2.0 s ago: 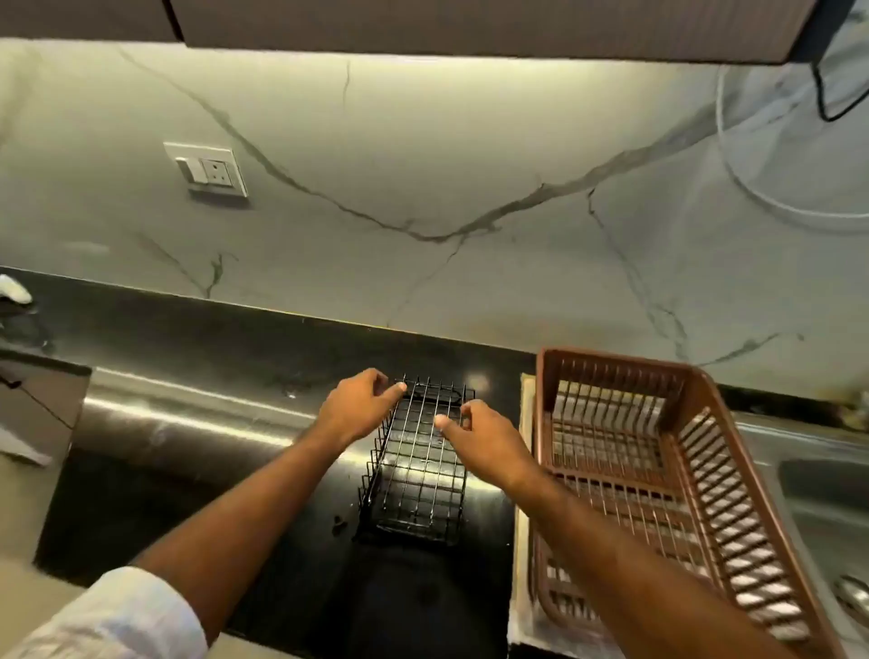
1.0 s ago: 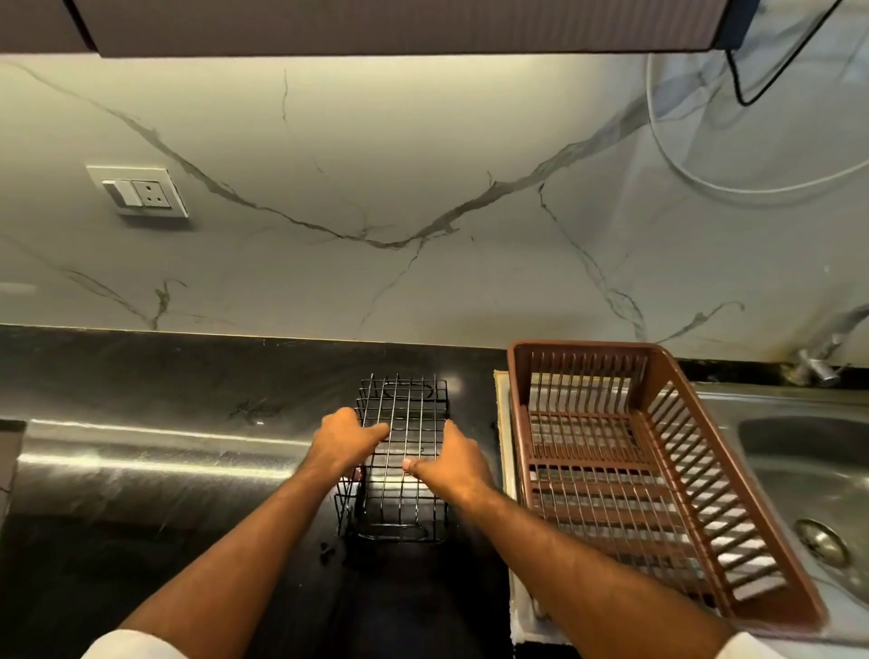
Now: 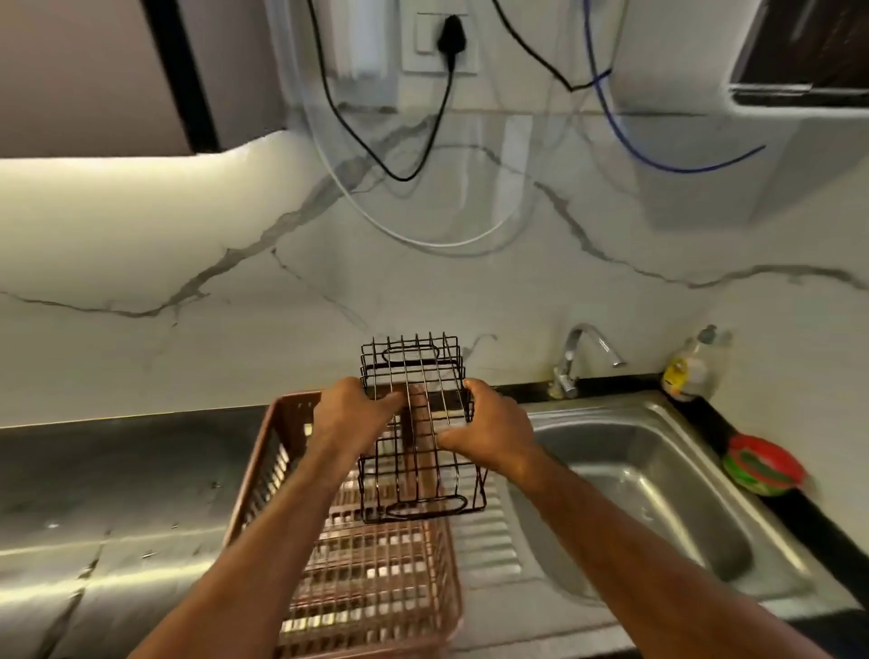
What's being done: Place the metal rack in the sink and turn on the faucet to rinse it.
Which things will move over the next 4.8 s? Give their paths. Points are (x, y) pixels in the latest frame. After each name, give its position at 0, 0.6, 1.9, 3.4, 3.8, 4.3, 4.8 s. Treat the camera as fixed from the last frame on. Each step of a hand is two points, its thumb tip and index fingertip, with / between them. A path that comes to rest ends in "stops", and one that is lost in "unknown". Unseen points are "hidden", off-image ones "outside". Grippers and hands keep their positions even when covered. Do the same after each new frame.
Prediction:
black wire metal rack: (418, 429) (581, 458) (613, 510) (616, 506) (616, 506) (614, 509) (633, 461)
left hand: (403, 388)/(379, 406) (559, 437)/(517, 427) (622, 523)/(583, 500) (551, 383)/(551, 400) (572, 428)/(581, 433) (590, 488)/(573, 473) (611, 443)/(588, 429)
right hand: (433, 437)/(455, 390) (600, 475)/(611, 418) (632, 539)/(629, 499) (585, 434)/(578, 436) (575, 414)/(576, 414) (587, 419)/(581, 418) (591, 409)/(588, 406)

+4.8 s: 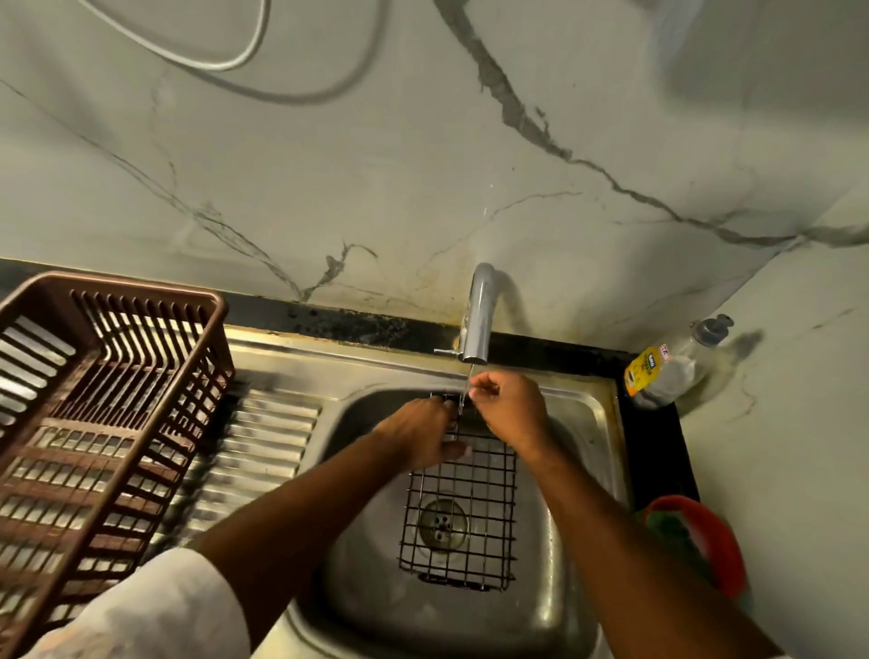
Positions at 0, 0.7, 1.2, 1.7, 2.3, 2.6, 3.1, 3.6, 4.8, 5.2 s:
black wire metal rack: (460, 496) (452, 465) (475, 461) (493, 465) (459, 427) (469, 457) (465, 439) (472, 437) (453, 441) (469, 429)
left hand: (471, 446)/(461, 414) (443, 450)/(449, 423) (447, 417)/(442, 414) (522, 387)/(499, 363) (503, 415)/(481, 365) (492, 376)/(473, 353) (466, 358)/(464, 353) (429, 350)/(444, 379) (393, 364)/(404, 382) (421, 342)/(423, 386)
right hand: (471, 391)/(469, 385) (446, 411)/(458, 399) (504, 389)/(495, 414) (526, 380)/(502, 390) (500, 378)/(478, 390) (494, 378)/(472, 388) (499, 376)/(493, 409) (437, 354)/(454, 373) (474, 364)/(475, 353) (434, 340)/(437, 358)

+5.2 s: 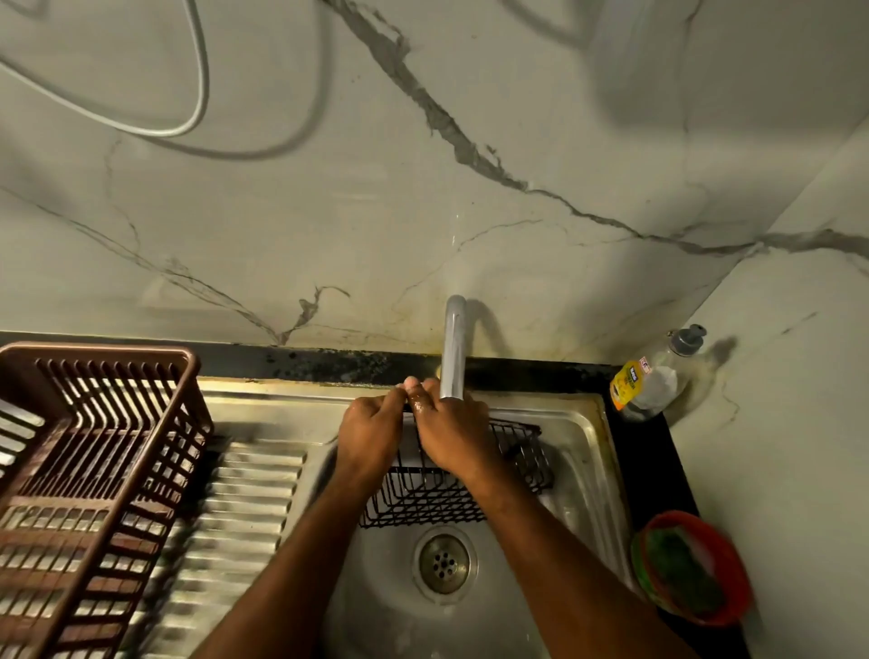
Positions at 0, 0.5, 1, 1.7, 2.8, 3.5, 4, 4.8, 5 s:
black wire metal rack: (451, 473) (454, 481) (432, 472) (432, 468) (440, 487) (454, 464) (433, 470) (432, 469) (425, 471)
left hand: (398, 381)/(403, 428) (390, 403)/(401, 434) (359, 407)/(362, 434) (358, 408)/(371, 427) (399, 396)/(411, 428) (376, 390)/(401, 416) (355, 398)/(377, 437) (363, 401)/(363, 424) (347, 408)/(341, 427)
right hand: (411, 379)/(417, 394) (430, 396)/(470, 388) (492, 388)/(540, 389) (463, 390)/(516, 375) (445, 390)/(465, 383) (402, 382)/(462, 359) (457, 379)/(439, 395) (450, 390)/(482, 376) (494, 389)/(533, 386)

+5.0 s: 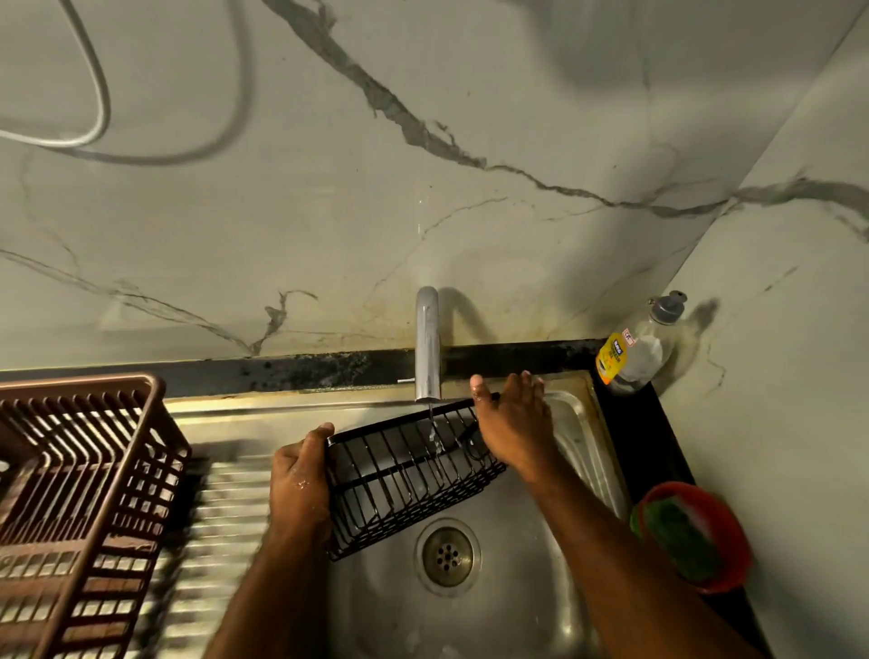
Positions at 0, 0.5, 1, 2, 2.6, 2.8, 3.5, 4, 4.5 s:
black wire metal rack: (413, 473) (440, 456) (437, 469) (453, 468) (419, 466) (419, 479) (415, 466) (459, 498) (437, 488)
left hand: (323, 418)/(318, 438) (334, 402)/(368, 420) (345, 405)/(358, 430) (354, 433)/(396, 436) (309, 421)/(331, 453) (373, 411)/(394, 441) (326, 400)/(363, 419) (358, 397)/(397, 433) (331, 415)/(357, 447)
right hand: (476, 380)/(518, 370) (353, 388)/(415, 352) (385, 399)/(443, 369) (334, 429)/(400, 384) (491, 372)/(486, 384) (436, 389)/(428, 397) (477, 345)/(459, 351) (414, 367)/(458, 335) (428, 383)/(485, 348)

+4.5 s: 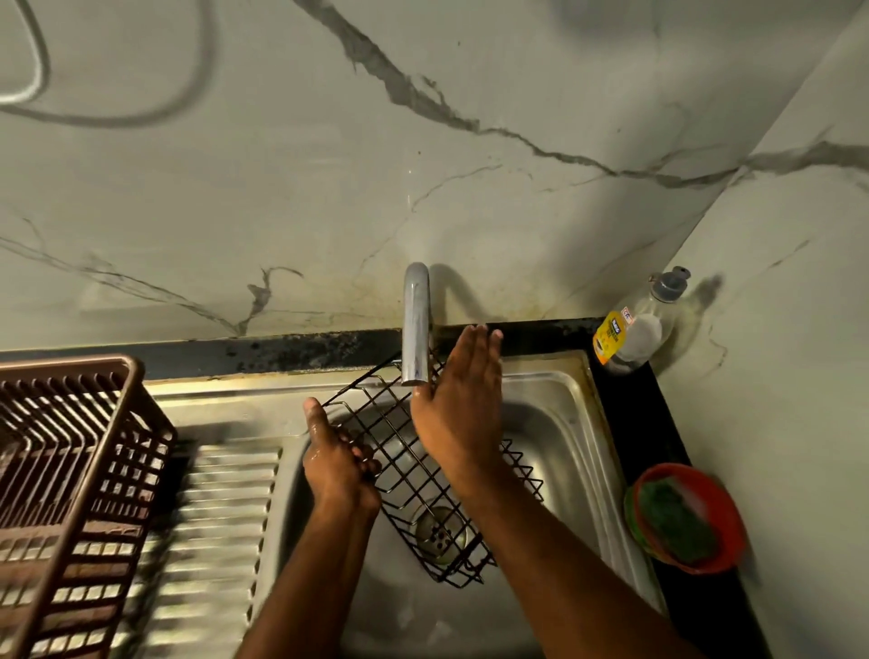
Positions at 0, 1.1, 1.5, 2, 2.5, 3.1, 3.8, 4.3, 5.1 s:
black wire metal rack: (428, 472) (376, 434) (403, 432) (442, 455) (417, 443) (424, 443) (467, 515) (460, 510) (455, 483)
left hand: (317, 397)/(345, 430) (243, 418)/(298, 449) (274, 396)/(331, 406) (320, 390)/(360, 437) (300, 370)/(328, 417) (324, 370)/(342, 417) (407, 444)/(409, 458) (407, 490)/(392, 462) (401, 446)/(405, 391)
right hand: (418, 364)/(478, 327) (445, 390)/(507, 362) (321, 447)/(379, 376) (366, 408)/(444, 355) (442, 540)/(460, 460) (383, 559)/(393, 471) (507, 446)/(489, 474) (517, 544)/(528, 457) (530, 482)/(452, 440)

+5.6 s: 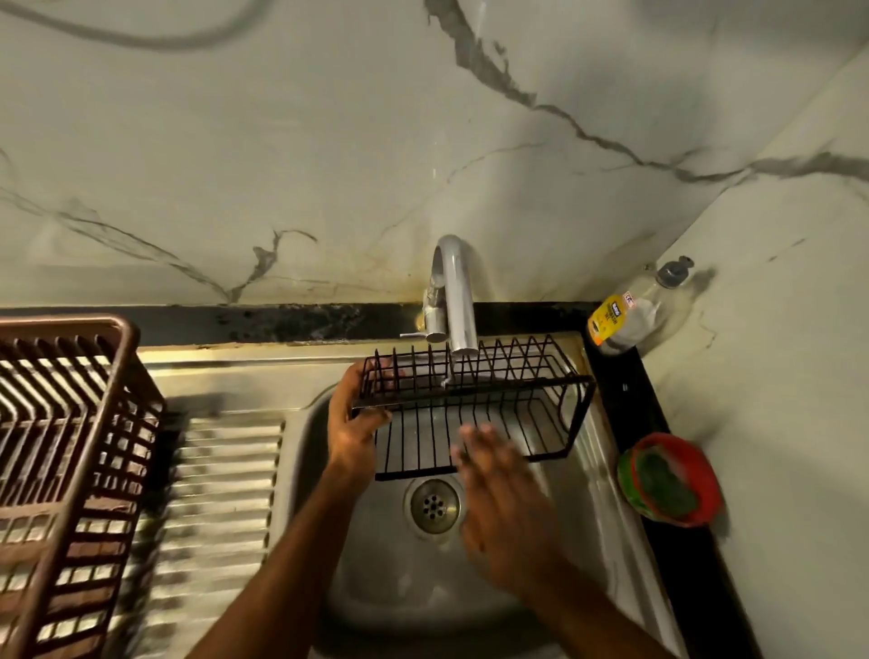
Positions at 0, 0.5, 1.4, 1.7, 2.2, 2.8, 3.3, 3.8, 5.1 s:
black wire metal rack: (472, 405) (474, 390) (453, 405) (449, 408) (481, 431) (465, 415) (477, 398) (472, 394) (460, 434)
left hand: (384, 417)/(371, 373) (389, 421)/(369, 365) (371, 433)/(368, 369) (365, 417)/(369, 370) (494, 403)/(477, 346) (413, 389)/(417, 328) (414, 379)/(423, 311) (416, 369)/(420, 300) (497, 381)/(464, 318)
right hand: (463, 520)/(459, 441) (391, 497)/(403, 414) (422, 516)/(379, 440) (495, 470)/(479, 399) (422, 476)/(428, 459) (375, 446)/(381, 414) (456, 496)/(463, 425) (458, 509)/(467, 430) (467, 491)/(435, 451)

